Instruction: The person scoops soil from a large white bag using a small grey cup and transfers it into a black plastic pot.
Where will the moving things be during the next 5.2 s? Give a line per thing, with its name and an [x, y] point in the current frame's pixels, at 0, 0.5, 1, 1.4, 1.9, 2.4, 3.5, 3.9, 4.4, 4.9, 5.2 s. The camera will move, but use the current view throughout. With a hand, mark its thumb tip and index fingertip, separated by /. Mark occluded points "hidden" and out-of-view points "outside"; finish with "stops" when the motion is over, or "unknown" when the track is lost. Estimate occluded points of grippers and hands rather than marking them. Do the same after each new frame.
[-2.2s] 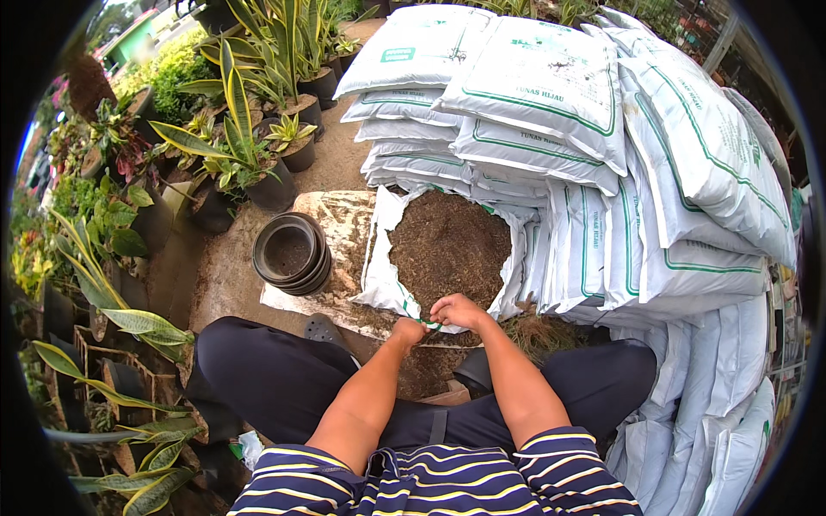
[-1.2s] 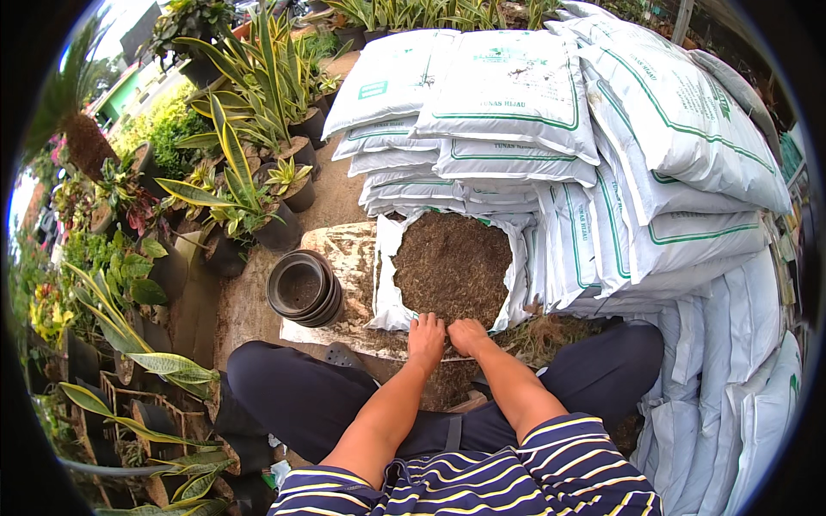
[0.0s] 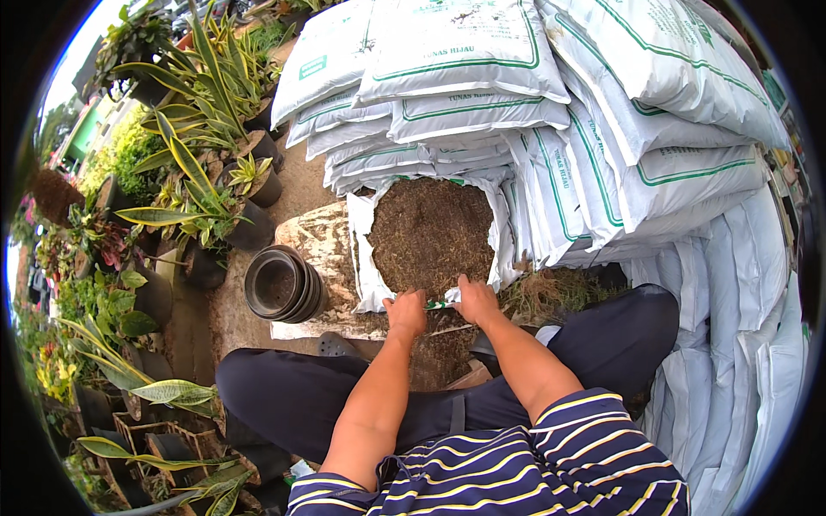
small dark grey plastic cup: [484, 350] [484, 350] [484, 350] [484, 350] [484, 350] [484, 350] [496, 219] [474, 246] [451, 192] [466, 219] [453, 207]
left hand: [416, 310]/[422, 303] [420, 311]/[418, 305] [433, 302]/[422, 294] [442, 313]/[437, 326] [440, 313]/[447, 322] [419, 311]/[423, 320] [413, 263]/[416, 260] [410, 293]/[399, 295] [403, 285]/[396, 290] [397, 278]/[392, 284] [401, 279]/[391, 274]
right hand: [457, 305]/[464, 286] [456, 298]/[464, 299] [458, 300]/[462, 300] [461, 298]/[463, 297] [460, 316]/[472, 305] [474, 304]/[471, 305] [479, 233]/[506, 202] [452, 263]/[483, 234] [457, 216]/[462, 170] [463, 242]/[477, 202] [460, 232]/[465, 186]

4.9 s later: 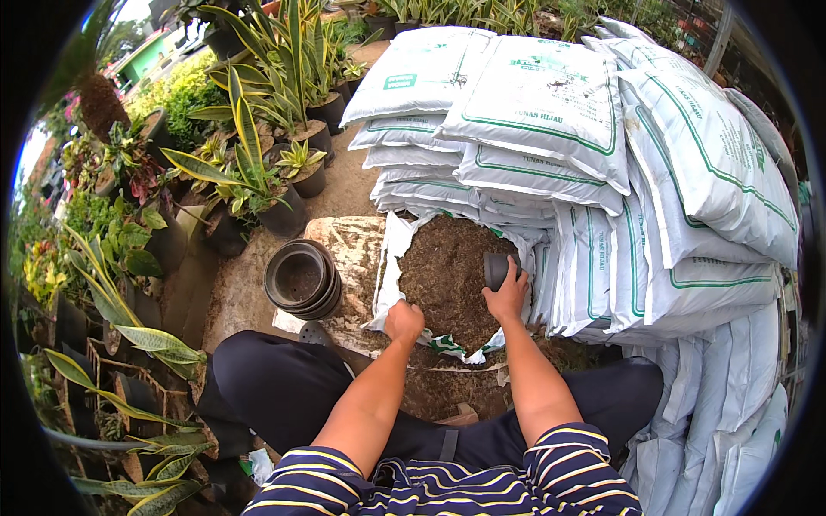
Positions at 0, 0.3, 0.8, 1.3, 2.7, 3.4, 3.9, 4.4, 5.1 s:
small dark grey plastic cup: [499, 271] [494, 256] [505, 285] [482, 338] [506, 283] [499, 274] [514, 274] [510, 238] [503, 260]
left hand: [415, 306]/[408, 310] [419, 307]/[410, 300] [420, 300]/[412, 295] [444, 305]/[440, 306] [430, 299]/[426, 294] [421, 300]/[417, 296] [418, 303]/[413, 299] [437, 290]/[432, 282] [443, 279]/[436, 272]
right hand: [487, 291]/[511, 257] [488, 281]/[506, 240] [508, 269]/[533, 265] [491, 309]/[496, 330] [487, 295]/[523, 272] [483, 290]/[514, 265] [494, 290]/[520, 263] [509, 264]/[519, 223] [499, 277]/[517, 246]

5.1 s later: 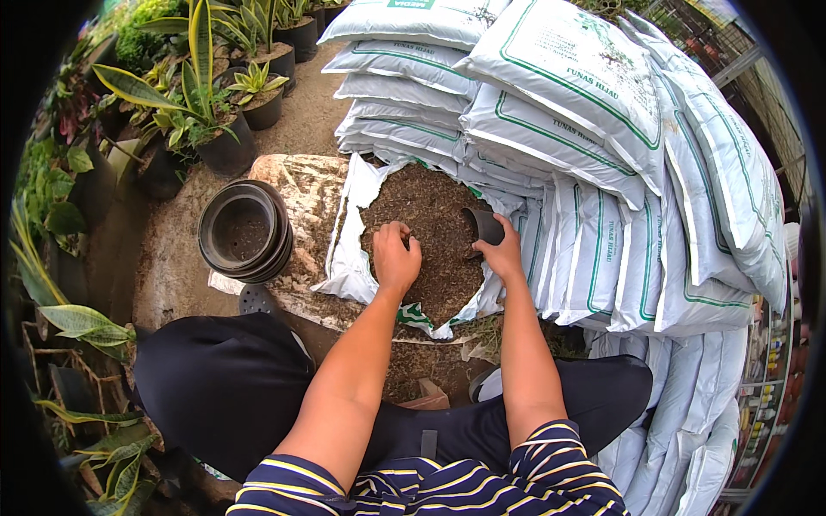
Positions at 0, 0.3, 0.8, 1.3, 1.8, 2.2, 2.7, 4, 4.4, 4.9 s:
small dark grey plastic cup: [484, 228] [488, 219] [502, 230] [493, 230] [481, 228] [482, 219] [504, 217] [504, 245] [491, 216] [419, 194]
left hand: [412, 241]/[405, 233] [440, 255]/[438, 237] [432, 257]/[435, 242] [428, 259]/[430, 246] [453, 245]/[455, 228] [461, 251]/[474, 233] [450, 233]/[444, 216] [473, 193]/[453, 185] [353, 209]/[355, 205] [334, 240]/[329, 236]
right hand: [474, 246]/[497, 214] [481, 240]/[502, 200] [488, 250]/[515, 218] [485, 240]/[509, 223] [476, 246]/[495, 212] [481, 244]/[498, 198] [500, 232]/[521, 202] [497, 250]/[517, 251] [494, 221]/[515, 219] [424, 219]/[422, 177]

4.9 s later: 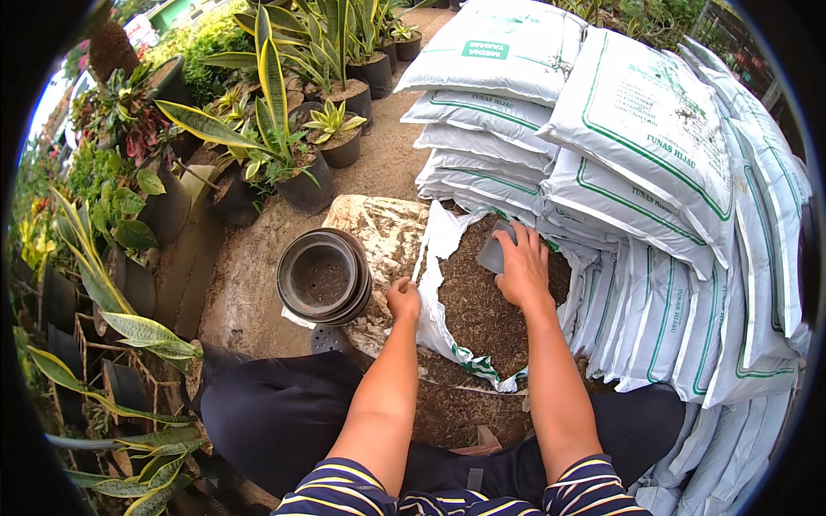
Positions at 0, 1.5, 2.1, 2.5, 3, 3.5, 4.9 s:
small dark grey plastic cup: [499, 248] [487, 270] [565, 312] [556, 273] [555, 265] [537, 274] [540, 279]
left hand: [412, 281]/[407, 277] [437, 260]/[437, 252] [520, 289]/[510, 261] [477, 256]/[478, 243] [464, 265]/[464, 253] [519, 276]/[515, 254] [479, 278]/[480, 266]
right hand: [503, 273]/[503, 231] [512, 295]/[489, 275] [540, 324]/[575, 300] [531, 296]/[567, 261] [544, 286]/[565, 251] [546, 295]/[564, 266] [527, 293]/[556, 256]

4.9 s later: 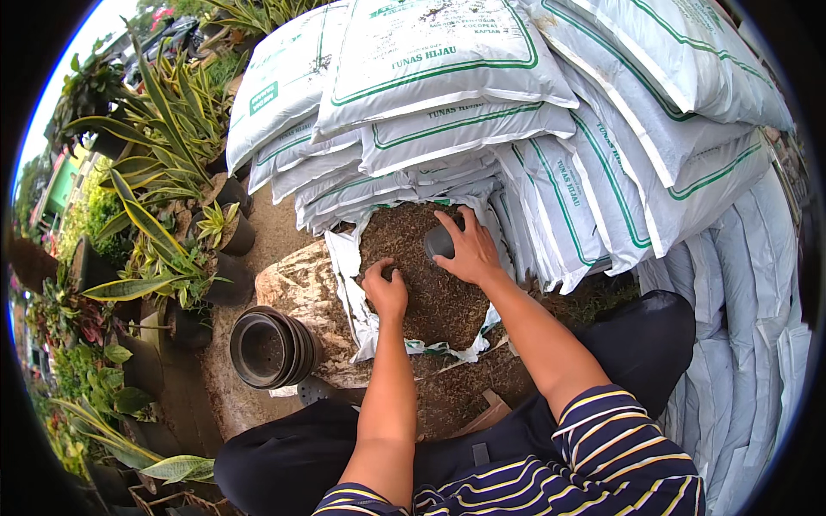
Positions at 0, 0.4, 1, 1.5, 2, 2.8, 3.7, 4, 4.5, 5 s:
small dark grey plastic cup: [444, 240] [469, 234] [444, 225] [429, 252] [430, 252] [433, 251] [483, 242] [456, 240] [450, 231] [484, 276]
left hand: [395, 272]/[390, 261] [380, 276]/[376, 269] [402, 263]/[391, 255] [425, 256]/[407, 242] [419, 255]/[407, 244] [408, 266]/[404, 254] [403, 272]/[400, 260] [408, 271]/[405, 260] [394, 268]/[394, 260] [399, 258]/[399, 253]
right hand: [442, 258]/[445, 211] [455, 256]/[476, 216] [443, 251]/[450, 202] [482, 255]/[491, 234] [508, 273]/[516, 274] [433, 270]/[446, 222] [467, 260]/[491, 222] [450, 261]/[466, 217] [442, 254]/[461, 209] [463, 260]/[497, 251]

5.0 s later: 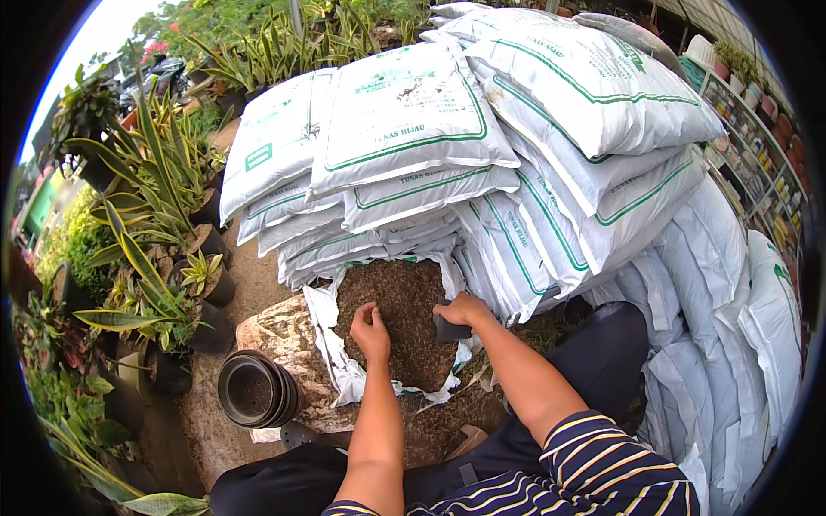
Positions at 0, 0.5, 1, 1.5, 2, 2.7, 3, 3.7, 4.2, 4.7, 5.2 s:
small dark grey plastic cup: [452, 321] [429, 312] [445, 258] [443, 260] [392, 283] [382, 295] [393, 292] [431, 274] [412, 286] [396, 292] [403, 293]
left hand: [373, 309]/[373, 305] [369, 311]/[369, 308] [368, 315]/[366, 307] [367, 320]/[366, 313] [398, 299]/[392, 290] [375, 288]/[381, 288] [386, 284]/[391, 285] [420, 303]/[421, 294] [390, 292]/[388, 288] [395, 292]/[391, 287] [407, 298]/[406, 291]
right hand: [432, 308]/[462, 299] [413, 308]/[437, 283] [436, 279]/[454, 240] [440, 276]/[456, 242] [394, 282]/[406, 253] [423, 293]/[424, 281] [448, 264]/[456, 256] [424, 282]/[444, 251] [415, 296]/[436, 265] [459, 315]/[466, 302] [473, 300]/[479, 297]

